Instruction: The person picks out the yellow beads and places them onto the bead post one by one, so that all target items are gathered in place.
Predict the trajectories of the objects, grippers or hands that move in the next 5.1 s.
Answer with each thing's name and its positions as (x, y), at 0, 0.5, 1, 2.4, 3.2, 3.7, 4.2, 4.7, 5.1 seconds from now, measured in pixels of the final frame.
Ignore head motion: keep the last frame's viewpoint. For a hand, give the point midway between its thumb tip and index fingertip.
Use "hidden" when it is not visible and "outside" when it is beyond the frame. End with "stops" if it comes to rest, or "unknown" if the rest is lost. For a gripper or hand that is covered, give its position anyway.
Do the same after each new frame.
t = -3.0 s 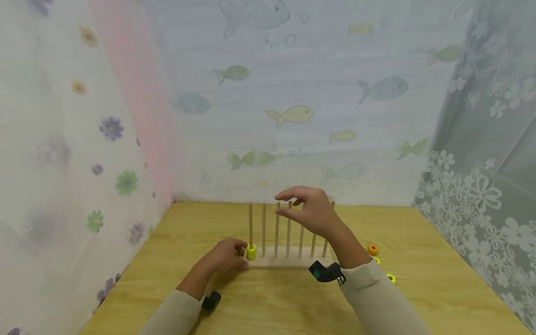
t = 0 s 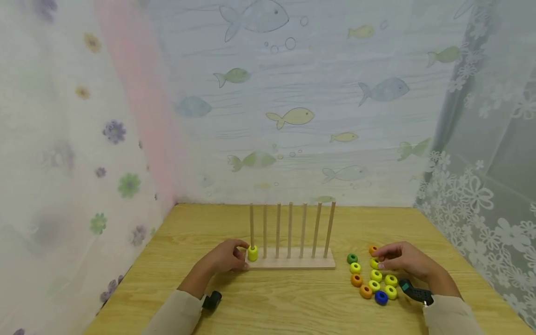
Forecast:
yellow bead: (375, 263) (377, 263) (377, 263) (377, 262) (378, 259) (377, 255) (376, 247) (373, 237) (370, 229)
right hand: (375, 259) (376, 261) (375, 263) (376, 263) (377, 258) (376, 253) (375, 246) (371, 236) (367, 228)

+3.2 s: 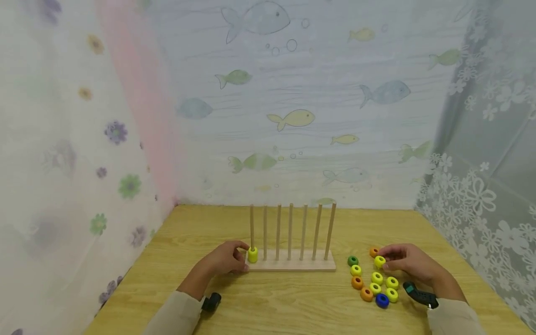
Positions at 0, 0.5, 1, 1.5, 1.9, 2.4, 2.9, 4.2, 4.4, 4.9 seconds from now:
yellow bead: (379, 262) (378, 257) (377, 249) (374, 238) (370, 230) (363, 223) (354, 216) (340, 201) (336, 199) (326, 198)
right hand: (378, 260) (377, 255) (376, 248) (372, 237) (368, 229) (360, 222) (351, 216) (339, 201) (335, 200) (325, 198)

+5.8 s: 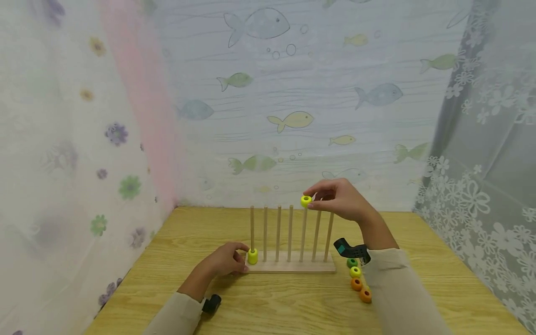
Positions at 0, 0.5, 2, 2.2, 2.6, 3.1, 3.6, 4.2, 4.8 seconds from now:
yellow bead: (307, 200) (296, 203) (269, 204) (267, 204) (260, 204) (253, 204) (255, 203) (253, 204) (254, 208)
right hand: (305, 202) (294, 203) (267, 205) (266, 205) (259, 205) (253, 205) (252, 205) (251, 207) (251, 210)

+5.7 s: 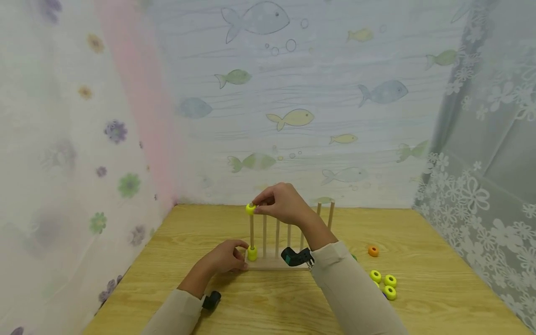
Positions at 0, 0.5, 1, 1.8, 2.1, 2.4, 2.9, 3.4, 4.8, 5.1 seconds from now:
yellow bead: (250, 209) (250, 210) (250, 209) (250, 211) (253, 247) stops
right hand: (251, 209) (251, 210) (251, 210) (251, 210) (251, 210) (251, 209) (253, 201) (265, 207) (308, 238) (323, 240)

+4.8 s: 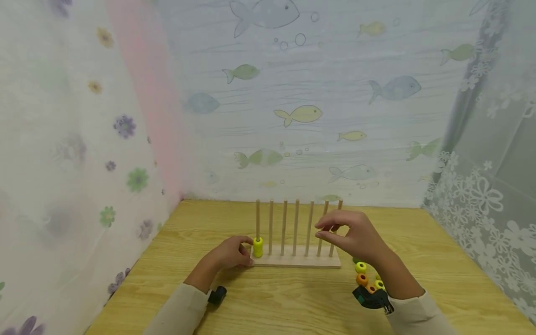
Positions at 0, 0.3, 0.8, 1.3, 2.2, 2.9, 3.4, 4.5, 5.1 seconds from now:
yellow bead: (361, 267) (361, 267) (361, 267) (361, 267) (361, 267) (367, 266) (369, 266) (369, 264) (367, 255)
right hand: (314, 232) (330, 235) (348, 239) (357, 251) (358, 264) (362, 267) (365, 265) (364, 263) (362, 255)

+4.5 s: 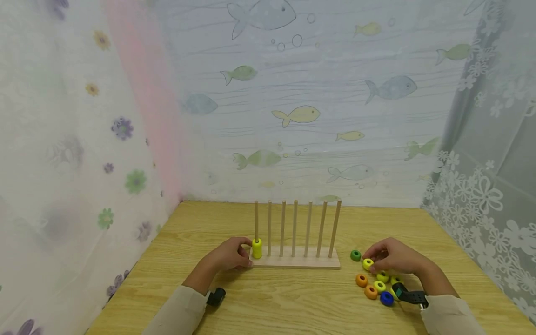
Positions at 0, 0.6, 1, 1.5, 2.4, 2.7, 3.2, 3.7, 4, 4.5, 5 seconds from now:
yellow bead: (368, 264) (366, 255) (364, 251) (363, 245) (360, 233) (361, 231) (359, 220) (355, 213) (353, 210) (347, 206) (341, 204)
right hand: (363, 263) (361, 255) (361, 250) (359, 245) (356, 233) (356, 230) (355, 220) (350, 214) (350, 211) (344, 207) (336, 205)

